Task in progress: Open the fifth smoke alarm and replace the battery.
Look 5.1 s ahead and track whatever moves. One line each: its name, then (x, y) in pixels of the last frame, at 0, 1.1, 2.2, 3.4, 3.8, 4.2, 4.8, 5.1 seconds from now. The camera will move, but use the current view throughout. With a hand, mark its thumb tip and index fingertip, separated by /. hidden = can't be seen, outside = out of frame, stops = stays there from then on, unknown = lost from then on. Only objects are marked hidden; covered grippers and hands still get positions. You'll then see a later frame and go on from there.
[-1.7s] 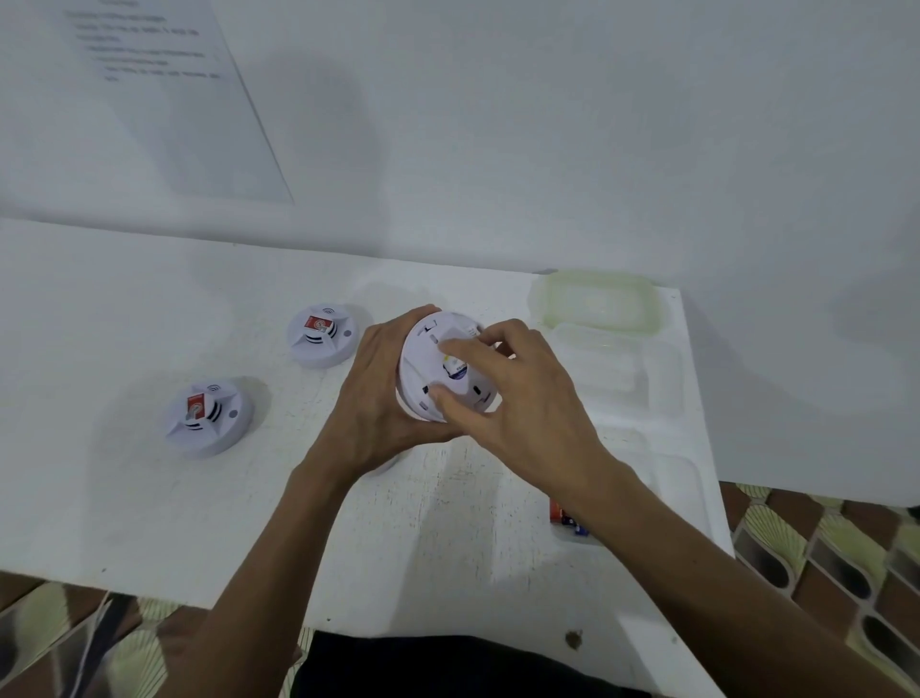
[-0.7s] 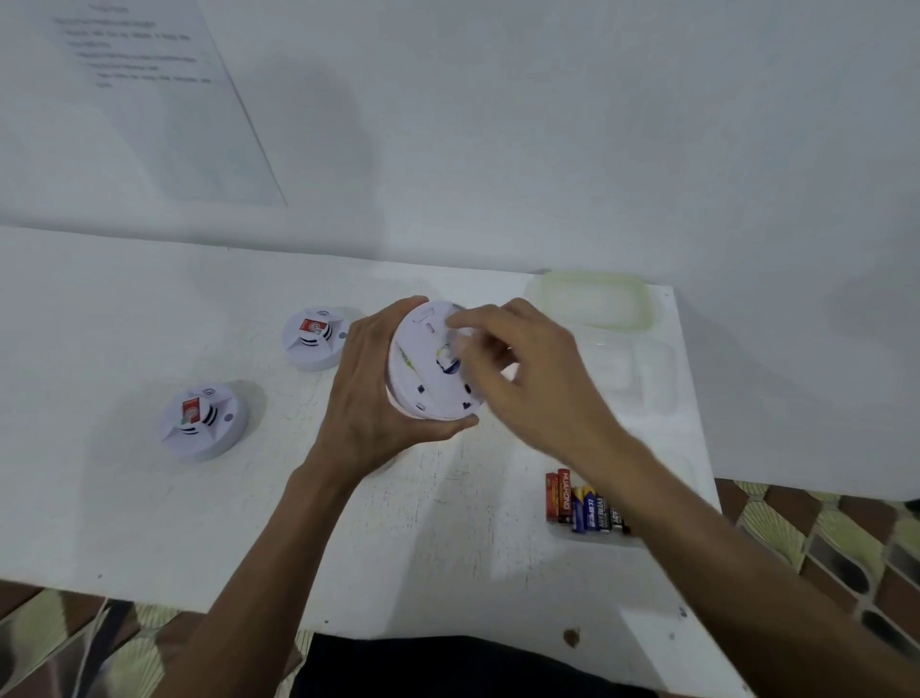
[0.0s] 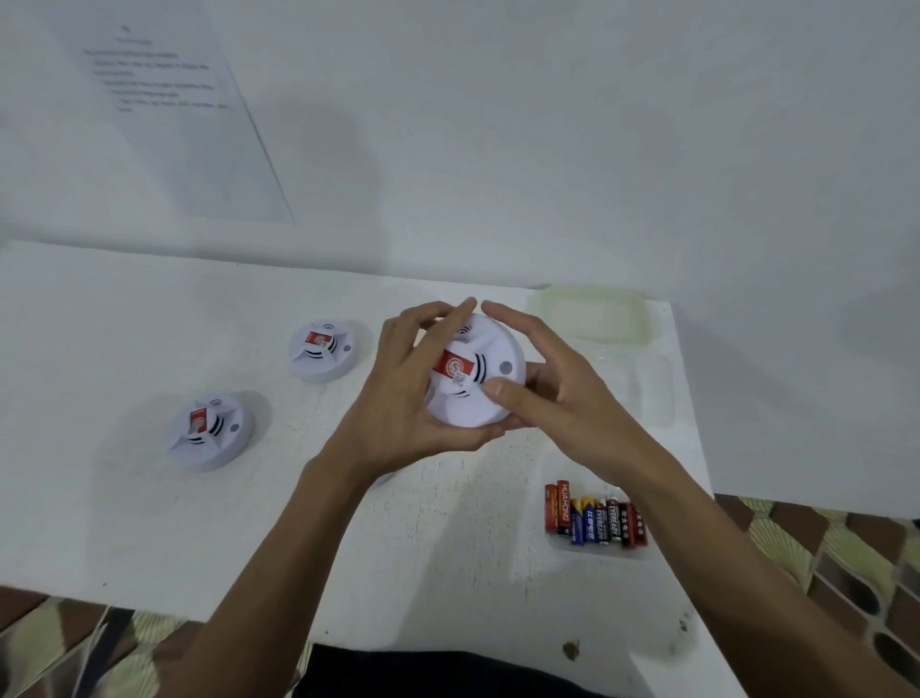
white round smoke alarm: (474, 371) (502, 389) stops
left hand: (507, 415)/(468, 305) (517, 439)/(500, 322) (511, 445)/(497, 326) stops
right hand: (486, 381)/(484, 306) (543, 390)/(522, 336) (523, 446)/(527, 329) (520, 449)/(522, 337) stops

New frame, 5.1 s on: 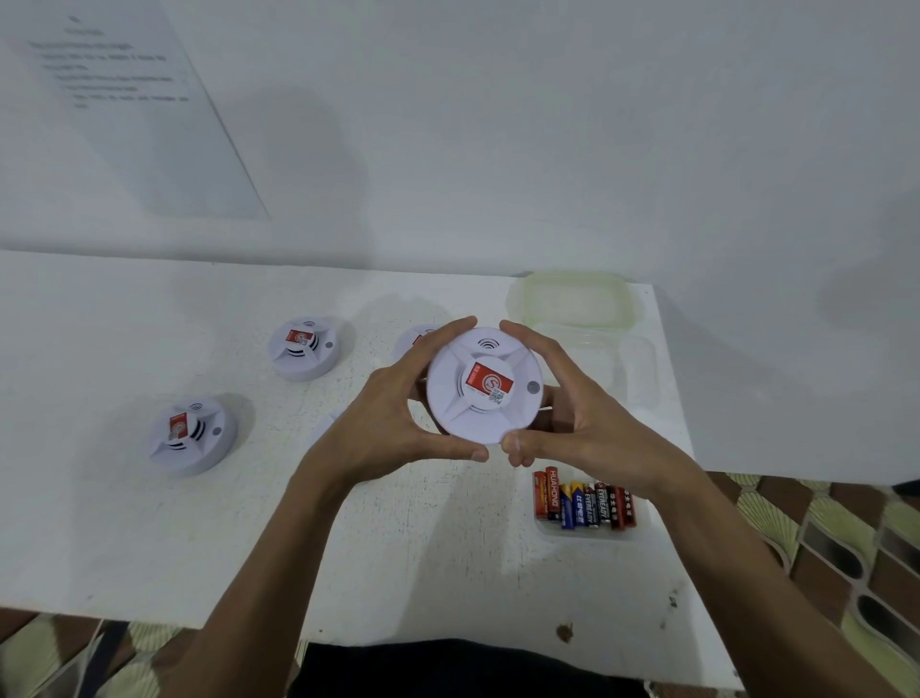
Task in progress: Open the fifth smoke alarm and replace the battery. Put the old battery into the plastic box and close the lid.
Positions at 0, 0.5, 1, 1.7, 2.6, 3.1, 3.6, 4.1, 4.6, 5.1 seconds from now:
white round smoke alarm: (484, 384) (464, 389) (358, 348) (150, 323) (173, 341) stops
clear lid with green rim: (575, 299) (575, 299) (575, 299) (575, 299) (575, 299) (575, 299) (575, 299) (575, 303) (583, 271) (597, 332)
left hand: (491, 437)/(473, 319) (470, 442)/(450, 327) (353, 401)/(328, 301) (133, 359)/(132, 294) (140, 377)/(137, 318) (295, 331)/(297, 284) (529, 298)/(520, 275) (549, 301)/(527, 284) (561, 271)/(532, 250) (568, 332)/(534, 296)
right hand: (504, 441)/(502, 328) (483, 443)/(481, 331) (360, 405)/(381, 300) (138, 356)/(164, 296) (170, 357)/(194, 311) (324, 314)/(332, 289) (590, 295)/(593, 282) (620, 291)/(615, 296) (632, 257)/(625, 253) (651, 348)/(645, 321)

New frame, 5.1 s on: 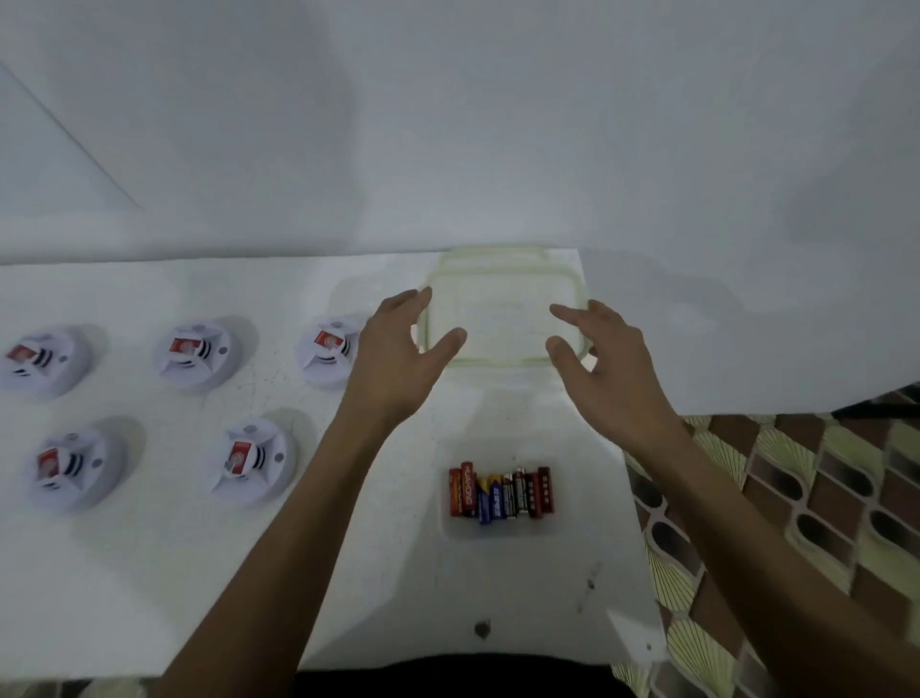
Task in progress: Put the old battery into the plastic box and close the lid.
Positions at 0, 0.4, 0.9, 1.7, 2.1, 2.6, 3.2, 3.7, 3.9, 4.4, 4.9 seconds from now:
clear lid with green rim: (503, 317) (511, 450) (513, 485) (518, 480) (517, 486) stops
left hand: (459, 326)/(426, 285) (455, 479)/(432, 423) (457, 511)/(441, 464) (460, 510)/(442, 458) (460, 518)/(443, 470) (487, 538)/(465, 424) (495, 567)/(488, 432) (457, 319)/(445, 291) (453, 251)/(435, 262) (469, 245)/(441, 261) (457, 265)/(434, 239)
right hand: (549, 337)/(547, 304) (572, 479)/(567, 433) (571, 511)/(570, 480) (573, 508)/(574, 474) (574, 512)/(574, 478) (550, 539)/(554, 440) (542, 561)/(510, 438) (531, 336)/(526, 312) (529, 269)/(539, 258) (526, 258)/(533, 250) (547, 268)/(552, 243)

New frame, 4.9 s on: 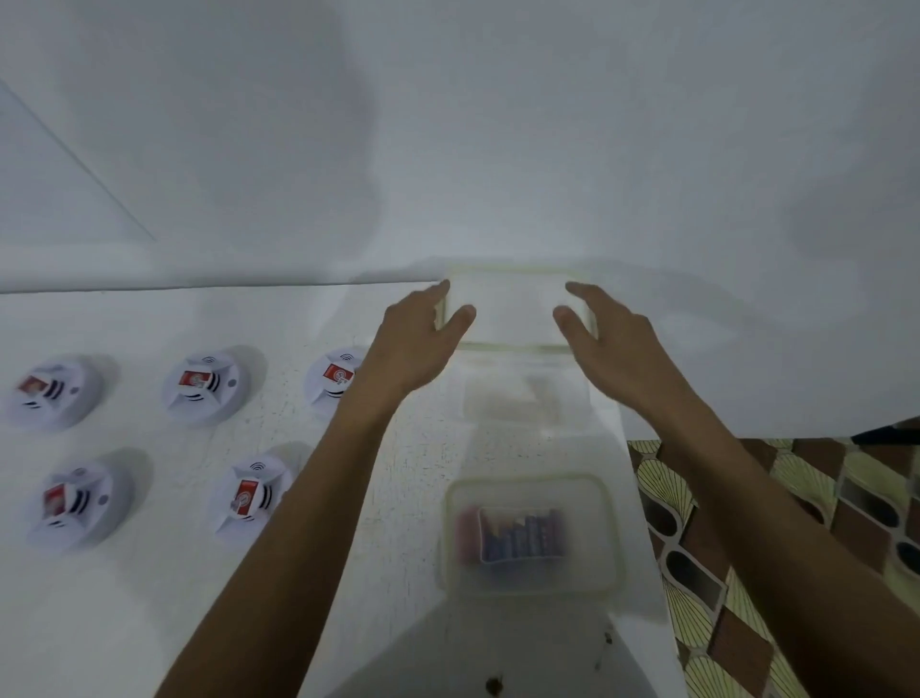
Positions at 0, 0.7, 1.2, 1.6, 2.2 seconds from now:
clear lid with green rim: (517, 309) (517, 385) stops
left hand: (470, 303)/(446, 274) (477, 405)/(452, 355) (493, 422)/(468, 334) (492, 441)/(494, 333) (504, 445)/(488, 330)
right hand: (562, 307)/(567, 279) (551, 410)/(565, 375) (544, 438)/(552, 356) (547, 445)/(522, 351) (548, 441)/(522, 350)

